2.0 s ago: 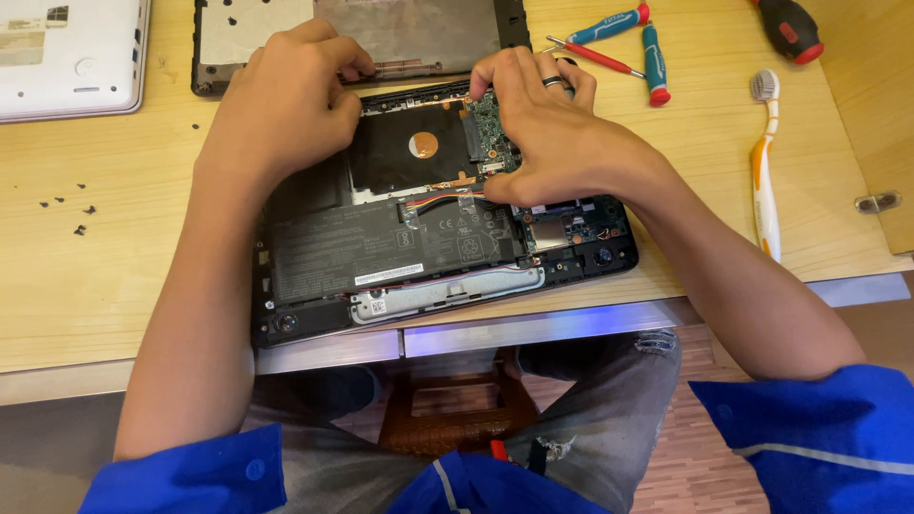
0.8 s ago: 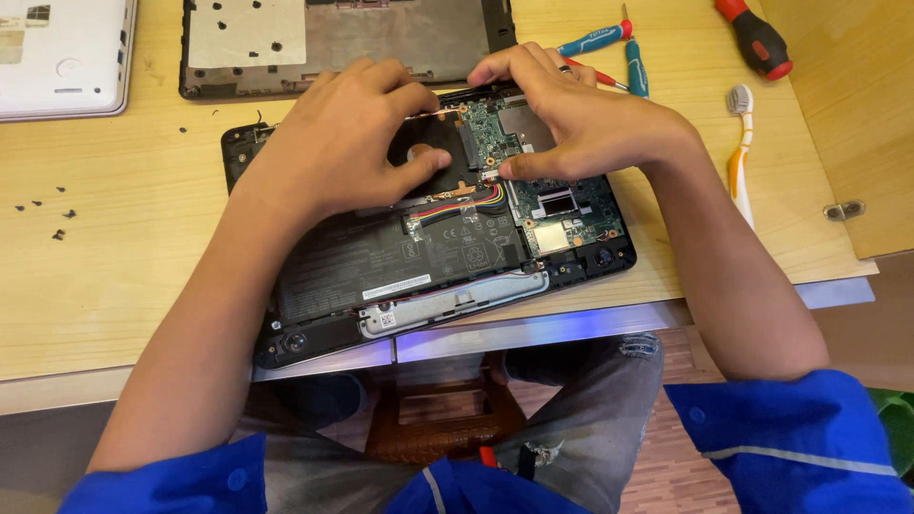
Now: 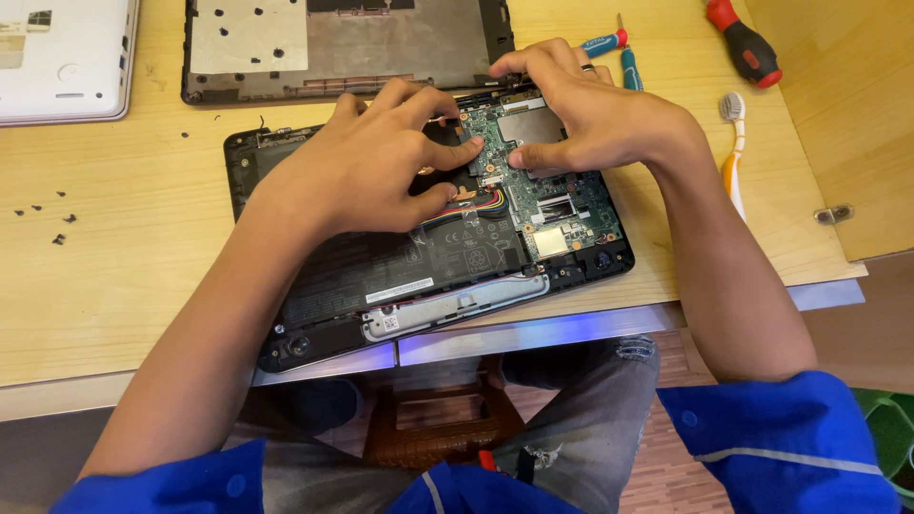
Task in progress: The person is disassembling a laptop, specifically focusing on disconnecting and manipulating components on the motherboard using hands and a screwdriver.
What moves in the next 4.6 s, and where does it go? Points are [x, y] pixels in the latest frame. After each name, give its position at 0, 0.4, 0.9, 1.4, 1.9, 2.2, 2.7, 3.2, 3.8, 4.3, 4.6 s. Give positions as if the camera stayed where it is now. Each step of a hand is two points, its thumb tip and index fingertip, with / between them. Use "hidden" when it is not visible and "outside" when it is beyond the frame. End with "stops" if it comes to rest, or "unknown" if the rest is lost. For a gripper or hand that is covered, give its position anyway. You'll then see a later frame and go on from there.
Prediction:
open black laptop: [428, 226] [447, 211] [439, 221] stops
thin red screwdriver: [582, 80] [582, 80] [582, 80] [582, 80] [582, 80] [582, 80] [571, 53] [587, 50] [606, 55] [621, 58] hidden
teal precision screwdriver with red cap: [600, 46] [600, 46] [600, 46] [600, 46] [600, 46] [600, 46] [577, 44] [567, 30] [565, 19] [582, 6] [557, 21]
left hand: [452, 194]/[477, 150] [477, 211]/[485, 143] [296, 132]/[295, 80] [49, 183]/[60, 187] [327, 3]/[314, 17] [465, 35]/[455, 32] [458, 46]/[455, 22] [457, 60]/[455, 36] [459, 65]/[458, 43] stops
right hand: [515, 163]/[494, 77] [523, 160]/[497, 59] [583, 17]/outside [649, 9]/outside [642, 44]/outside [607, 63]/[587, 28] [587, 63]/[591, 53] [579, 57]/[587, 56] [604, 56]/[600, 57] [608, 66]/[601, 52] [593, 62]/[585, 62]

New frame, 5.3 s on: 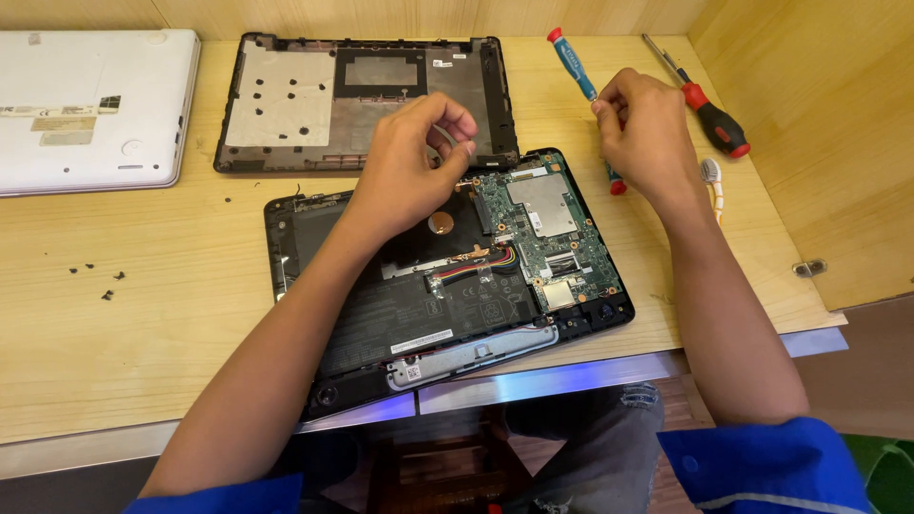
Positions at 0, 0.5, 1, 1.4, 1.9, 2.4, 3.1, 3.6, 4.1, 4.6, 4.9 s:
thin red screwdriver: hidden hidden hidden hidden [617, 161] [601, 159] [643, 161] [671, 163] [689, 91] hidden hidden
teal precision screwdriver with red cap: [574, 66] [588, 59] [588, 74] [603, 109] [529, 104] [538, 98] [601, 85] [643, 77] [676, 66] [549, 86] [555, 106]
right hand: [601, 105]/[602, 112] [613, 96]/[622, 100] [609, 109]/[614, 115] [584, 117]/[620, 120] [568, 142]/[559, 122] [571, 131]/[563, 127] [652, 103]/[645, 105] [647, 114]/[639, 99] [721, 79]/[716, 69] [635, 120]/[615, 119] [640, 123]/[625, 130]

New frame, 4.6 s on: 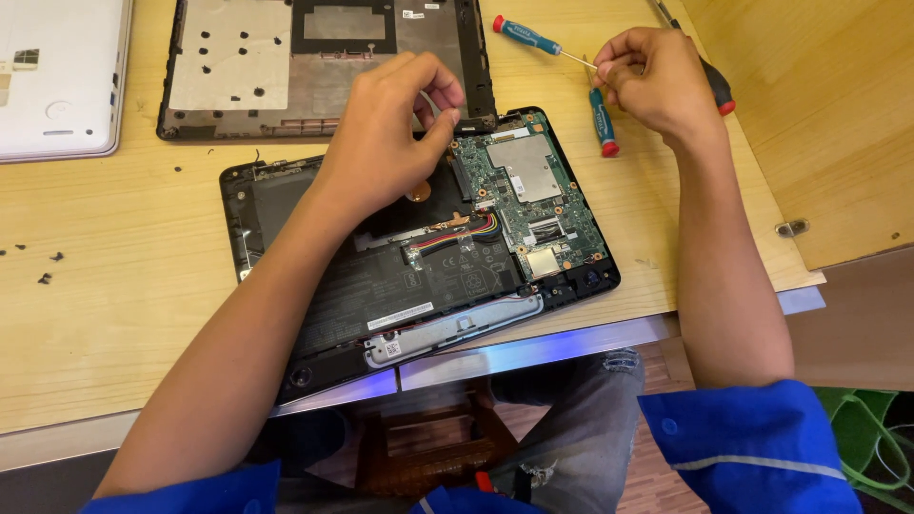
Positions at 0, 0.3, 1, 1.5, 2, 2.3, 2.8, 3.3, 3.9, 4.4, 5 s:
teal precision screwdriver with red cap: [531, 39] [539, 63] [539, 50] [541, 51] [590, 33] [567, 38] [540, 61] [532, 63] [522, 56] [518, 87] [512, 109]
right hand: [623, 75]/[602, 75] [627, 79]/[611, 88] [629, 87]/[607, 81] [615, 85]/[608, 93] [610, 74]/[627, 76] [614, 49]/[622, 58] [618, 9]/[647, 43] [591, 28]/[611, 24] [602, 43]/[604, 62] [632, 85]/[636, 102] [675, 32]/[676, 33]

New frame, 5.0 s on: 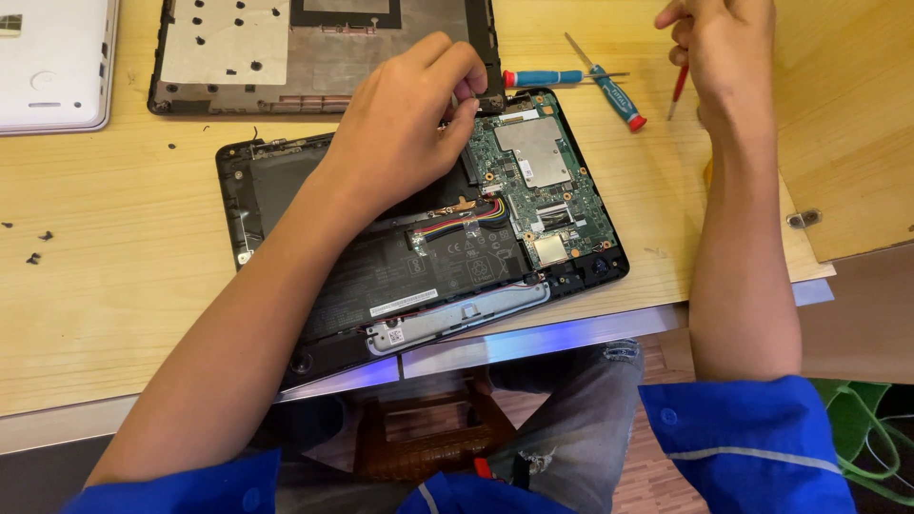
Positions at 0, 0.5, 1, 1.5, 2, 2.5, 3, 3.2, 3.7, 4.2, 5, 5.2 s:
thin red screwdriver: [680, 83] [595, 100] [564, 84] [563, 93] [558, 61] [561, 45] [594, 30] [588, 30] [519, 34] [503, 57] [494, 62] [490, 63]
left hand: [460, 103]/[473, 91] [463, 92]/[469, 83] [463, 97]/[469, 88] [461, 98]/[469, 89] [462, 100]/[468, 90] [462, 101]/[468, 89] [463, 102]/[469, 91] [464, 103]/[469, 92] [446, 48]/[446, 26] [451, 55]/[448, 32] [448, 65]/[453, 41] [448, 62]/[450, 38]
right hand: [694, 10]/[695, 10] [589, 50]/outside [561, 30]/[570, 6] [550, 49]/[551, 22] [564, 14]/outside outside/[523, 22] [607, 10]/[588, 57] [613, 1]/[568, 28] [523, 47]/[501, 11] [509, 69]/[491, 40] [506, 75]/[485, 43] [504, 76]/[485, 41]

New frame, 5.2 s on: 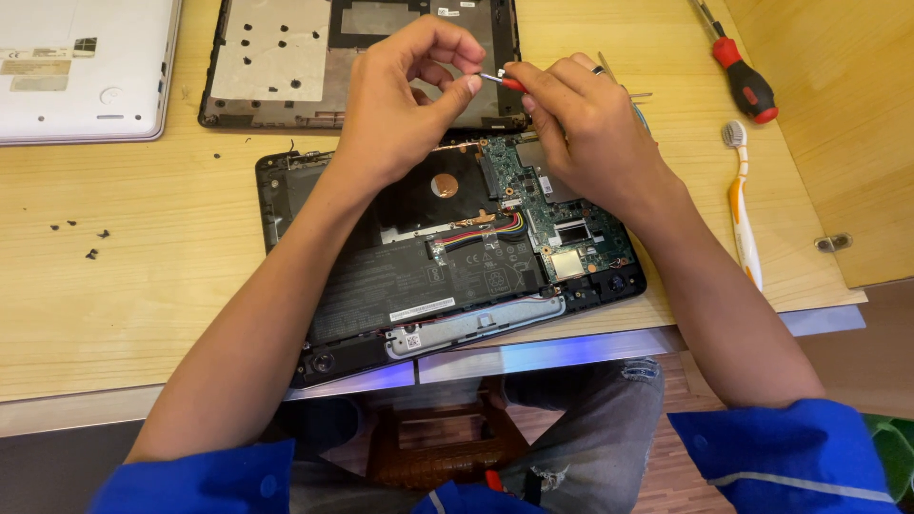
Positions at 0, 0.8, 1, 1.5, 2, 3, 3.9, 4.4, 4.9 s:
thin red screwdriver: [514, 84] [583, 88] [543, 101] [517, 110] [517, 97] [516, 92] [504, 100] [497, 105] [493, 104]
left hand: [475, 83]/[477, 61] [478, 119]/[483, 105] [470, 128]/[474, 114] [492, 167]/[462, 113] [494, 167]/[473, 116] [494, 170]/[465, 110] [485, 131]/[482, 123] [501, 134]/[492, 111] [487, 120]/[492, 120]
right hand: [528, 96]/[510, 63] [576, 86]/[575, 92] [555, 90]/[553, 99] [525, 84]/[526, 101] [536, 81]/[518, 98] [542, 77]/[523, 109] [499, 89]/[472, 79] [485, 85]/[502, 75] [481, 91]/[485, 79]

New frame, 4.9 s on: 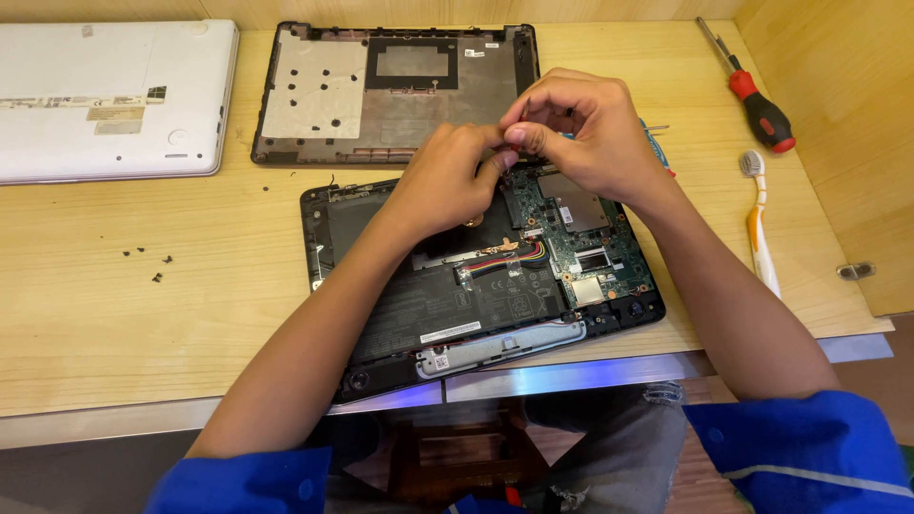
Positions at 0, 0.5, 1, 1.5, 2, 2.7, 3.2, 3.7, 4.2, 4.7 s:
thin red screwdriver: [514, 144] [511, 144] [510, 129] [513, 142] [515, 151] [539, 123] [567, 94] [550, 109] [569, 67] [571, 59]
left hand: [509, 157]/[513, 157] [512, 140]/[518, 152] [515, 151]/[496, 157] [490, 160]/[502, 166] [518, 171]/[509, 155] [465, 127]/[473, 119] [181, 194]/[191, 193] [139, 268]/[148, 274] [333, 112]/[335, 126] [488, 85]/[490, 93]
right hand: [504, 134]/[507, 123] [509, 129]/[508, 111] [493, 129]/[514, 124] [516, 130]/[504, 118] [514, 124]/[512, 126] [545, 97]/[553, 91] [570, 63]/[590, 61] [547, 88]/[563, 85] [595, 46]/[600, 40] [608, 46]/[611, 39]

